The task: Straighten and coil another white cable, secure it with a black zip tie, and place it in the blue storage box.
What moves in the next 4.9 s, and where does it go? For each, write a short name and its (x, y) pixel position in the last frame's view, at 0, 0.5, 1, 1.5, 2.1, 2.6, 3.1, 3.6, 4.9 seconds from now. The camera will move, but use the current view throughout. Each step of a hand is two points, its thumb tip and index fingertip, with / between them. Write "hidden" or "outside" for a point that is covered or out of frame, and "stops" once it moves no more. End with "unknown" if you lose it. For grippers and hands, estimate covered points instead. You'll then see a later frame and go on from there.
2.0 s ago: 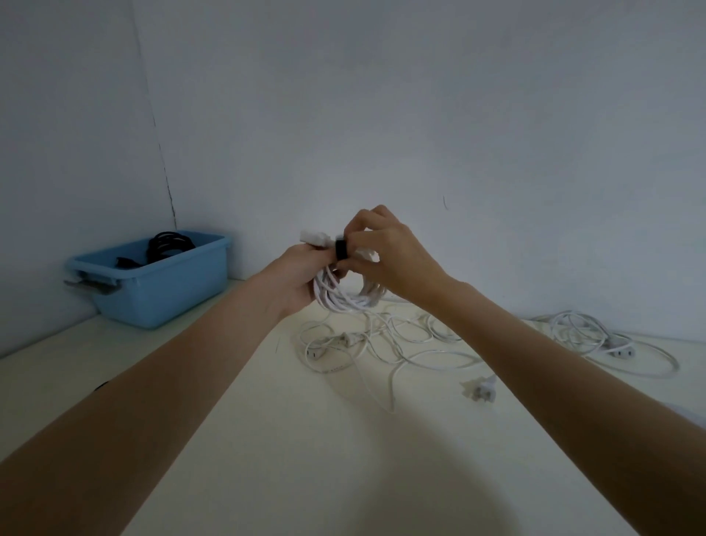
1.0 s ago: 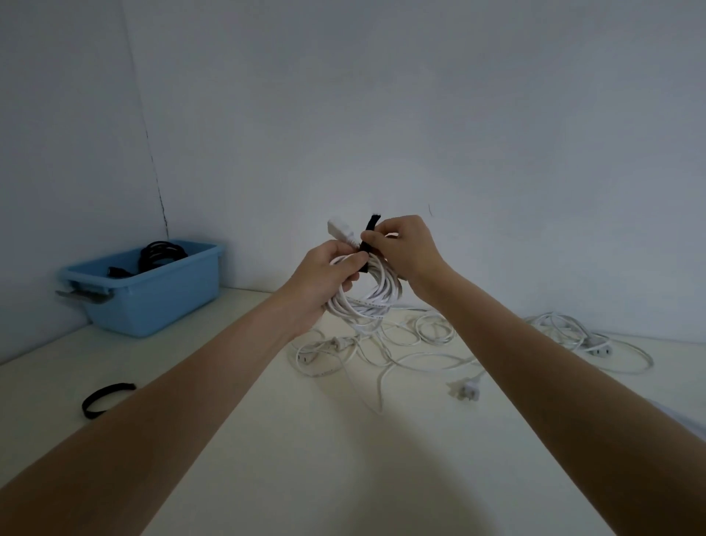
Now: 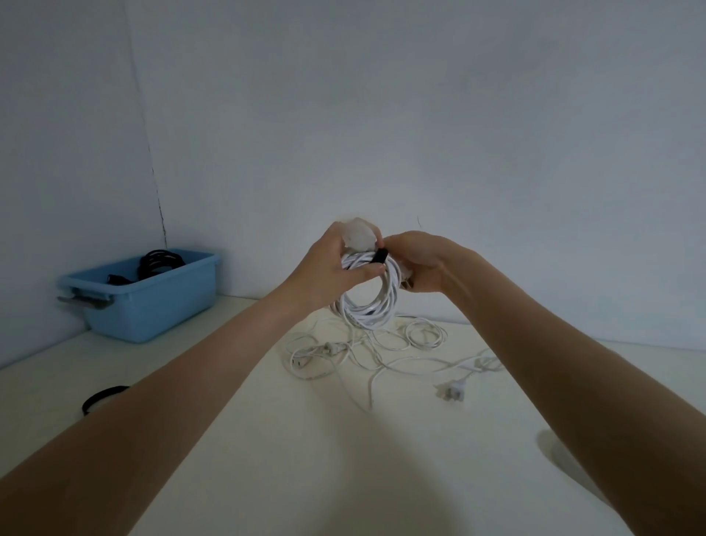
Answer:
coiled white extension cable: (367, 291) (360, 278) (337, 252) (222, 260) (124, 284) hidden hidden hidden hidden
black cable tie: (381, 255) (367, 243) (351, 235) (242, 247) hidden hidden hidden hidden hidden
long white extension cable: (410, 360) (410, 360) (410, 360) (410, 360) (410, 360) (410, 360) (410, 360) (467, 331) (470, 381)
left hand: (385, 265)/(383, 244) (371, 251)/(368, 230) (343, 244)/(330, 225) (212, 261)/(218, 266) (126, 263)/(130, 261) (252, 277)/(263, 280) (397, 388)/(390, 393) (447, 350)/(439, 300) (501, 368)/(487, 361)
right hand: (371, 255)/(375, 258) (362, 225)/(354, 249) (349, 229)/(345, 240) (233, 255)/(249, 253) (159, 263)/(163, 278) (271, 287)/(272, 295) (409, 425)/(401, 403) (452, 297)/(449, 298) (518, 395)/(498, 358)

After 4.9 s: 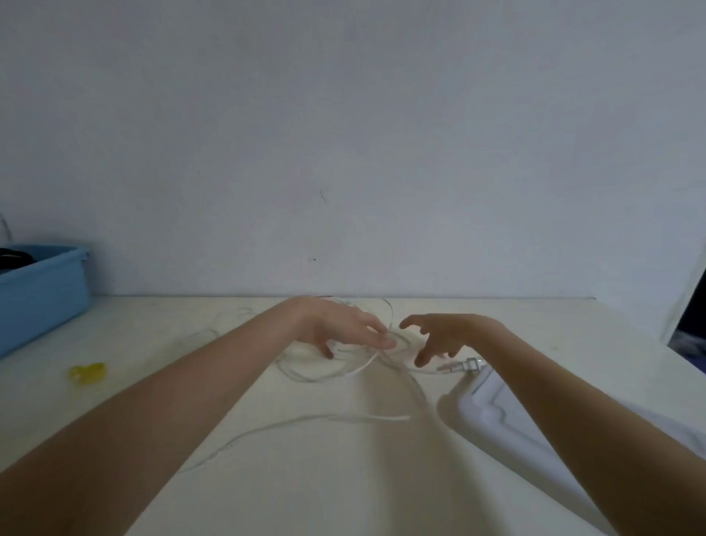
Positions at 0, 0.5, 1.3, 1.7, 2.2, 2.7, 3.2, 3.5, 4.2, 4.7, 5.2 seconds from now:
long white extension cable: (370, 359) (384, 282) (371, 265) (374, 208) (329, 297) (339, 328) (342, 351) (328, 338) (345, 299) (335, 307) (388, 246)
left hand: (396, 343)/(388, 336) (318, 307)/(318, 306) (365, 258)/(358, 239) (288, 258)/(273, 269) (371, 134)/(396, 157) (377, 132)/(387, 134) (361, 255)/(375, 273) (329, 175)/(335, 181) (274, 67)/(285, 69) (333, 235)/(322, 253) (269, 234)/(280, 247)
right hand: (419, 365)/(403, 329) (434, 264)/(427, 254) (396, 153)/(360, 136) (528, 105)/(502, 93) (392, 124)/(374, 132) (350, 241)/(345, 262) (370, 250)/(370, 243) (355, 214)/(346, 248) (339, 223)/(342, 250) (351, 221)/(370, 229) (349, 142)/(364, 142)

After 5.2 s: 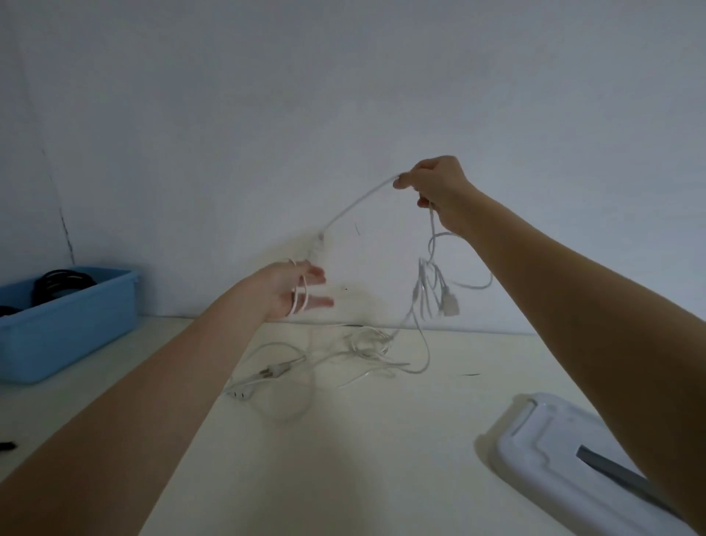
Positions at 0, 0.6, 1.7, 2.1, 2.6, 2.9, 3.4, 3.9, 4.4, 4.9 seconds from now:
long white extension cable: (428, 282) (388, 361) (447, 329) (449, 345) (456, 368) (447, 365) (423, 356) (428, 361) (411, 371) (388, 329)
left hand: (312, 266)/(323, 278) (383, 233)/(385, 232) (356, 308)/(375, 326) (393, 275)/(381, 301) (352, 265)/(356, 269) (373, 257)/(394, 266) (382, 283)/(383, 286) (356, 280)/(377, 301) (325, 228)/(342, 229) (386, 283)/(406, 306)
right hand: (392, 185)/(407, 185) (352, 309)/(385, 341) (433, 248)/(443, 245) (438, 265)/(448, 267) (420, 300)/(433, 303) (414, 260)/(424, 272) (386, 242)/(380, 265) (401, 246)/(396, 262) (362, 292)/(354, 317) (395, 304)/(407, 305)

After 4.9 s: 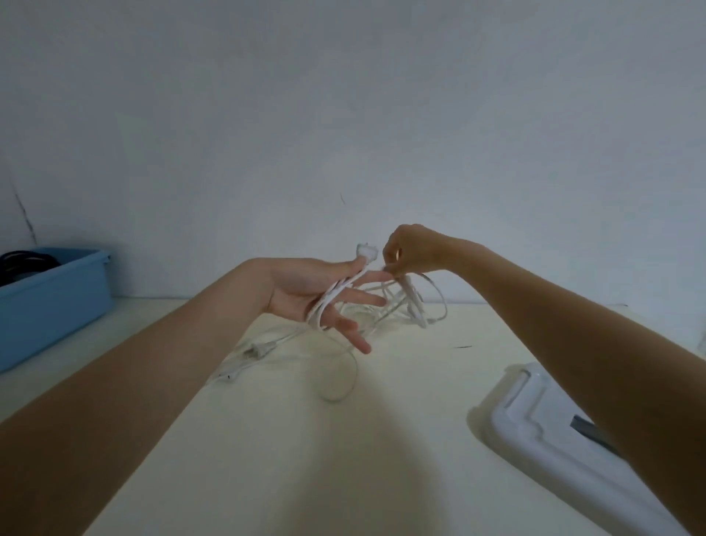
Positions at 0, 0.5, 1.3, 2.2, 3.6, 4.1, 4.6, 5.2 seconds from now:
long white extension cable: (375, 304) (369, 316) (389, 274) (382, 315) (383, 320) (376, 287) (376, 307) (357, 252)
left hand: (372, 254)/(393, 279) (309, 150)/(338, 161) (325, 126)/(349, 143) (388, 250)/(408, 288) (285, 187)/(314, 192) (396, 236)/(431, 285) (346, 232)/(366, 251) (359, 163)/(364, 162)
right hand: (383, 277)/(396, 278) (361, 302)/(355, 306) (403, 57)/(382, 62) (412, 218)/(416, 242) (364, 213)/(370, 242) (395, 264)/(416, 262) (387, 200)/(376, 226) (348, 255)/(388, 297)

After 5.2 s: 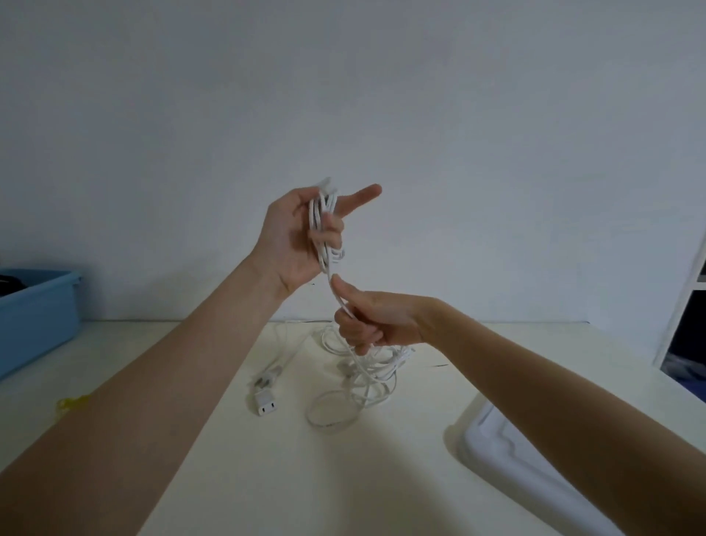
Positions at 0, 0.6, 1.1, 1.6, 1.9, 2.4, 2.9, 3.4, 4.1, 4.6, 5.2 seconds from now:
long white extension cable: (336, 276) (320, 321) (295, 240) (331, 318) (281, 343) (261, 253) (318, 273) (314, 323) (314, 235) (299, 293) (319, 237)
left hand: (338, 194)/(343, 192) (345, 315)/(355, 354) (291, 210)/(307, 209) (357, 304)/(370, 348) (310, 326)/(313, 359) (252, 232)/(272, 227) (332, 235)/(340, 250) (327, 304)/(348, 334) (320, 192)/(351, 202) (318, 274)/(328, 289) (320, 195)/(357, 209)
right hand: (328, 279)/(366, 319) (383, 245)/(420, 234) (359, 205)/(378, 223) (362, 290)/(388, 291) (399, 207)/(419, 207) (382, 212)/(409, 221) (324, 347)/(364, 351) (372, 216)/(401, 225) (306, 304)/(322, 336) (377, 197)/(414, 204) (311, 305)/(355, 329)

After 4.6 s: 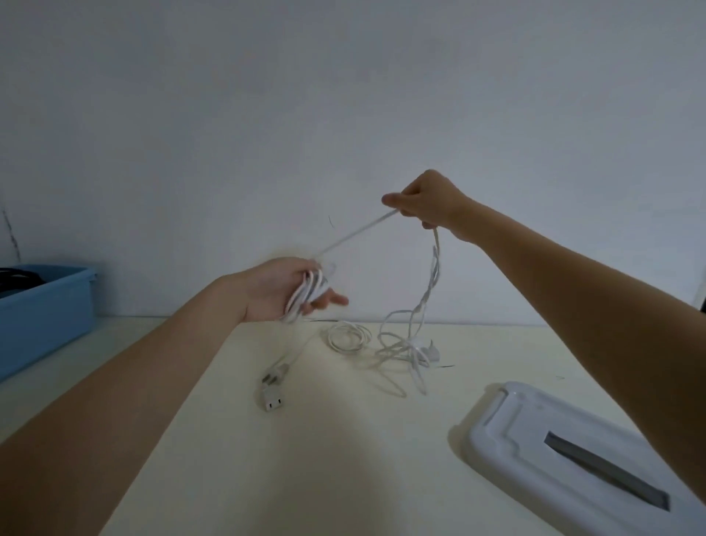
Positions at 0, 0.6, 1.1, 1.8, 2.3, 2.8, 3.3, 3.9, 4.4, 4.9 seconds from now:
long white extension cable: (308, 292) (328, 237) (348, 295) (293, 241) (304, 194) (301, 230) (334, 245) (303, 319) (305, 255) (282, 240)
left hand: (326, 273)/(336, 288) (329, 196)/(366, 210) (377, 281)/(371, 329) (303, 216)/(306, 222) (169, 207)/(179, 193) (309, 192)/(318, 204) (362, 201)/(374, 234) (342, 291)/(337, 324) (293, 219)/(327, 228) (279, 202)/(280, 210)
right hand: (385, 198)/(422, 205) (319, 303)/(362, 328) (355, 265)/(390, 274) (382, 239)/(381, 257) (514, 144)/(499, 180) (355, 262)/(349, 248) (321, 322)/(357, 330) (363, 262)/(387, 261) (339, 287)/(331, 294) (343, 257)/(356, 282)

